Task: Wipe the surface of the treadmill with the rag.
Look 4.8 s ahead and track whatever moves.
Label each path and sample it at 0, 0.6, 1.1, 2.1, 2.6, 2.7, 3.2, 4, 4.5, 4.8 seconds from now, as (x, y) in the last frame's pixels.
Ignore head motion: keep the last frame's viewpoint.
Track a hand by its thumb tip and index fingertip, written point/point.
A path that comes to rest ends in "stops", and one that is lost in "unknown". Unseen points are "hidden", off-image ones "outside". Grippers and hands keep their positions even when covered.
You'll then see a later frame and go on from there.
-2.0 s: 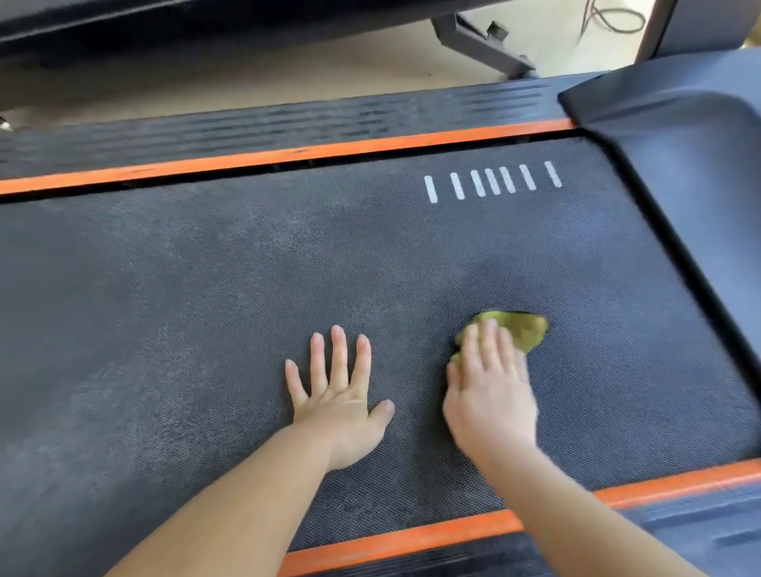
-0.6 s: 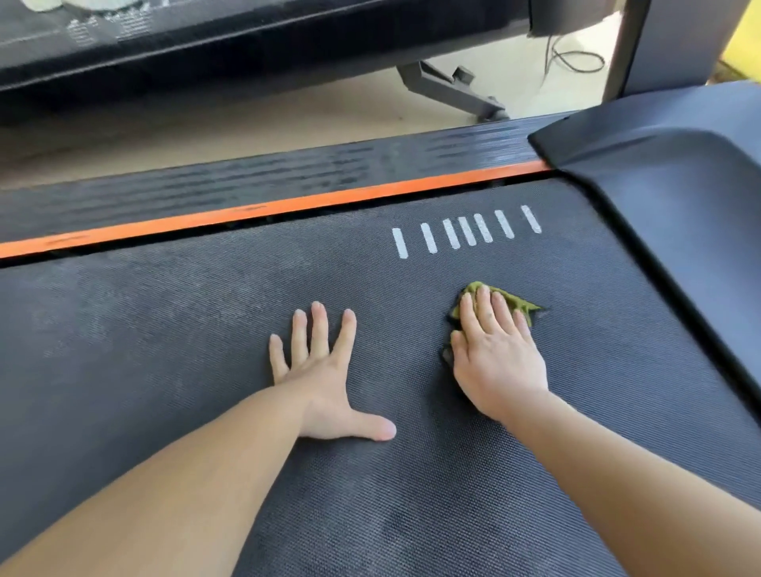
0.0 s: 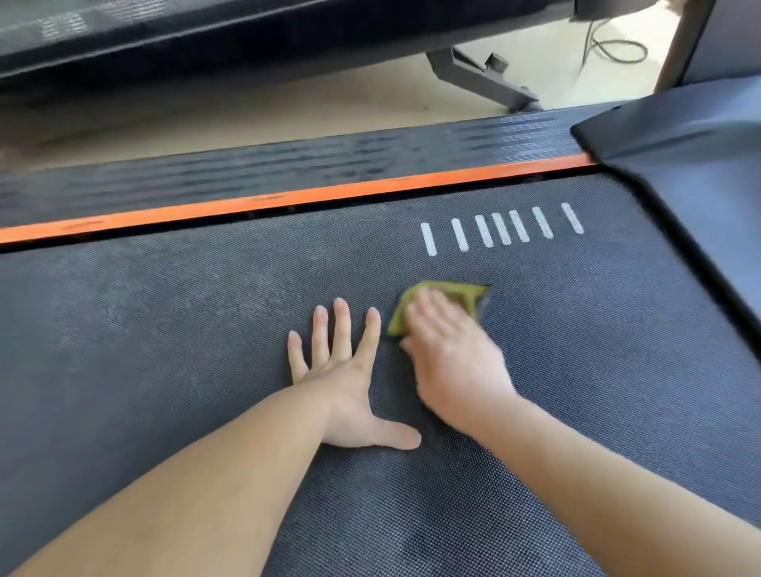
green and gray rag: (438, 305) (478, 297) (566, 285) (535, 350) (607, 264) (604, 254) (606, 268) (636, 232) (586, 208) (525, 214)
left hand: (420, 449)/(373, 311) (421, 449)/(375, 310) (421, 450)/(376, 312) (440, 432)/(381, 304) (477, 376)/(418, 279) stops
right hand: (409, 342)/(417, 306) (463, 331)/(456, 300) (516, 287)/(529, 272) (513, 382)/(500, 343) (575, 258)/(582, 234) (567, 242)/(579, 224) (574, 265)/(569, 245) (591, 230)/(595, 231) (549, 216)/(564, 212) (525, 238)/(523, 232)

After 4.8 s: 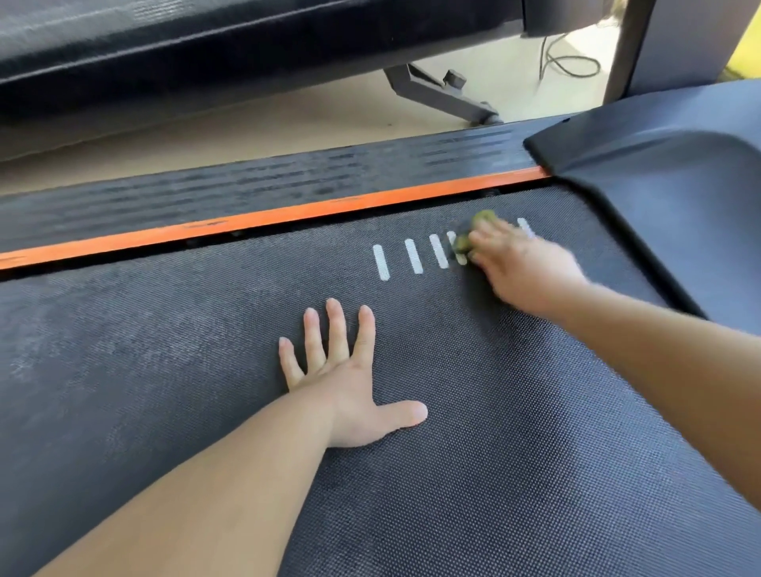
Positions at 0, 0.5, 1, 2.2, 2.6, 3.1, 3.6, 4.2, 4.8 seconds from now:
green and gray rag: (479, 232) (507, 226) (472, 304) (369, 359) (374, 327) (340, 312) (391, 332) (356, 279) (404, 256)
left hand: (430, 415)/(368, 309) (427, 414)/(365, 309) (431, 414)/(364, 307) (395, 322)/(356, 280) (408, 282)/(398, 235) (338, 248)/(314, 256) (382, 325)/(373, 297) (372, 290)/(369, 248) (404, 281)/(416, 242)
right hand: (481, 256)/(479, 250) (499, 248)/(492, 239) (491, 253)/(458, 282) (442, 329)/(457, 305) (441, 328)/(456, 304) (442, 328)/(458, 304) (443, 330)/(456, 304) (445, 325)/(457, 303) (443, 323)/(455, 302)

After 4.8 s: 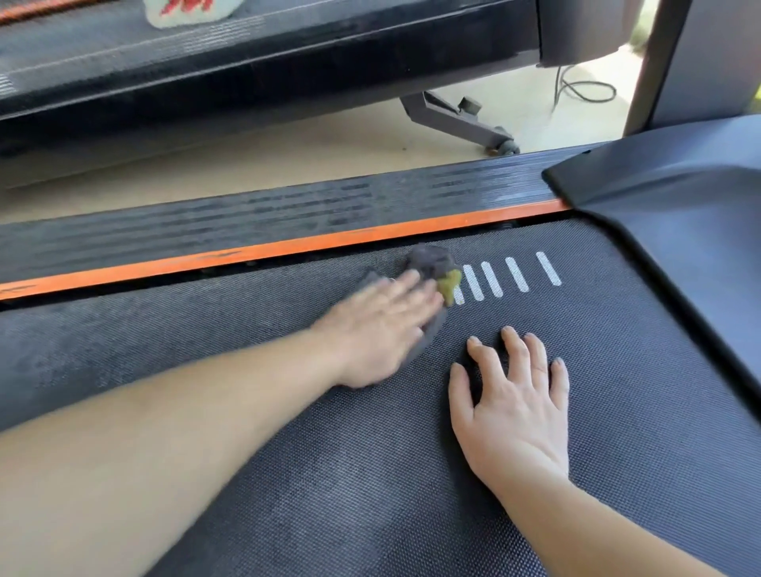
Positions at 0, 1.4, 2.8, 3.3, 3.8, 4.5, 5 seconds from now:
green and gray rag: (419, 292) (378, 351) (386, 451) (358, 405) (405, 338) (414, 314) (411, 326)
left hand: (418, 318)/(431, 276) (354, 356)/(349, 349) (374, 438)/(362, 404) (354, 307)/(356, 283) (441, 375)/(438, 320) (434, 366)/(430, 311) (380, 279)/(400, 288)

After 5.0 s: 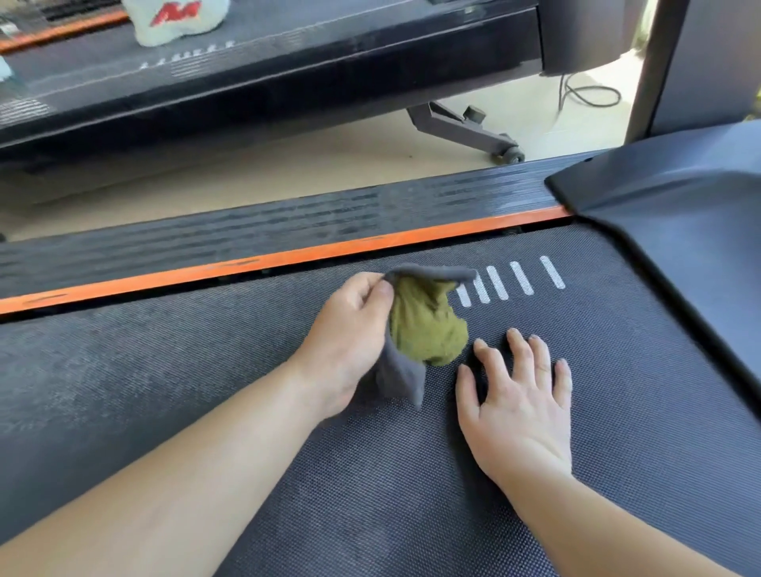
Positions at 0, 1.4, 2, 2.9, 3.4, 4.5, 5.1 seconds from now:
green and gray rag: (420, 328) (421, 349) (405, 347) (407, 372) (406, 415) (403, 518) (413, 448)
left hand: (390, 284)/(408, 293) (434, 353)/(442, 306) (447, 364)/(435, 313) (444, 399)/(441, 344) (447, 458)/(438, 398) (484, 568)/(436, 491) (467, 481)/(453, 415)
right hand: (466, 367)/(478, 343) (465, 367)/(478, 343) (466, 368)/(479, 343) (469, 369)/(480, 351) (488, 380)/(490, 350) (502, 417)/(515, 387) (509, 412)/(517, 386)

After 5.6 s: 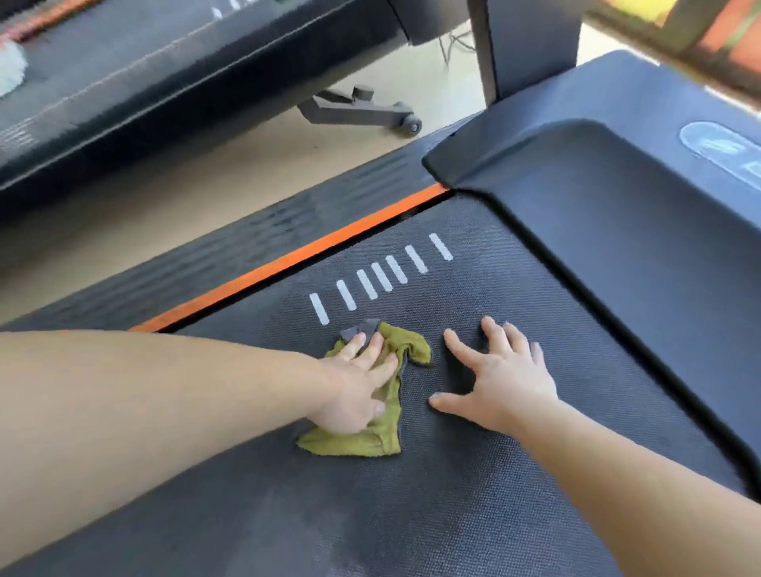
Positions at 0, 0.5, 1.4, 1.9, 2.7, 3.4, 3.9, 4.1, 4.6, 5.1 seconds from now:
green and gray rag: (369, 388) (357, 307) (360, 262) (356, 281) (354, 360) (345, 345) (384, 408) (327, 358) (264, 322) (262, 313)
left hand: (381, 398)/(392, 350) (383, 312)/(386, 274) (389, 285)/(397, 255) (344, 299)/(362, 268) (354, 389)/(357, 402) (355, 365)/(354, 341) (363, 438)/(363, 442) (327, 349)/(325, 353) (252, 309)/(254, 321) (258, 313)/(256, 324)
right hand: (427, 394)/(448, 323) (415, 386)/(448, 307) (416, 385)/(445, 305) (417, 388)/(444, 308) (397, 422)/(423, 347) (395, 423)/(422, 347) (406, 423)/(422, 346) (396, 423)/(422, 347) (313, 422)/(347, 323) (318, 420)/(348, 323)

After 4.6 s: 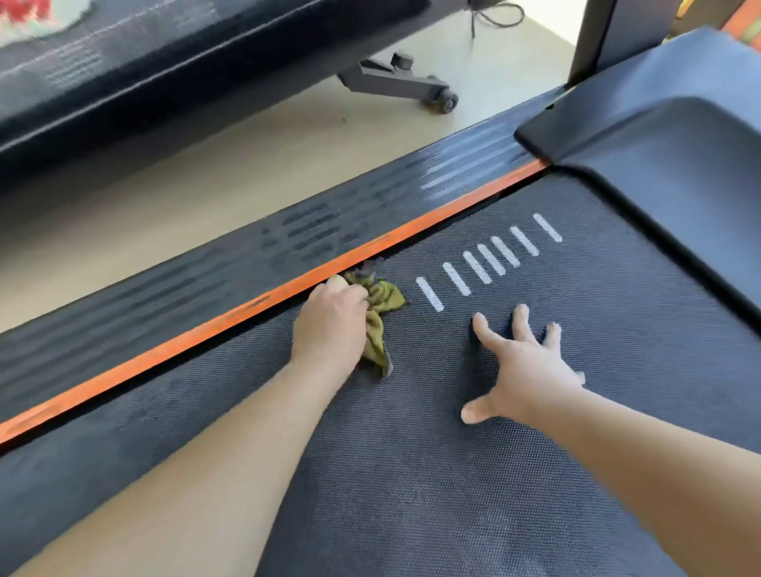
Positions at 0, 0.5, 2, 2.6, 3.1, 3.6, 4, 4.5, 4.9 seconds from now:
green and gray rag: (373, 309) (374, 299) (370, 320) (346, 358) (359, 297) (283, 332) (301, 339) (300, 336) (366, 334)
left hand: (361, 296)/(361, 309) (370, 300)/(368, 312) (363, 324)/(355, 333) (321, 367)/(318, 375) (346, 309)/(361, 280) (289, 345)/(299, 341) (294, 352)/(294, 349) (316, 356)/(300, 314) (368, 356)/(369, 341)
right hand: (458, 418)/(472, 309) (458, 415)/(472, 309) (457, 415)/(475, 308) (431, 436)/(425, 322) (434, 442)/(400, 312) stops

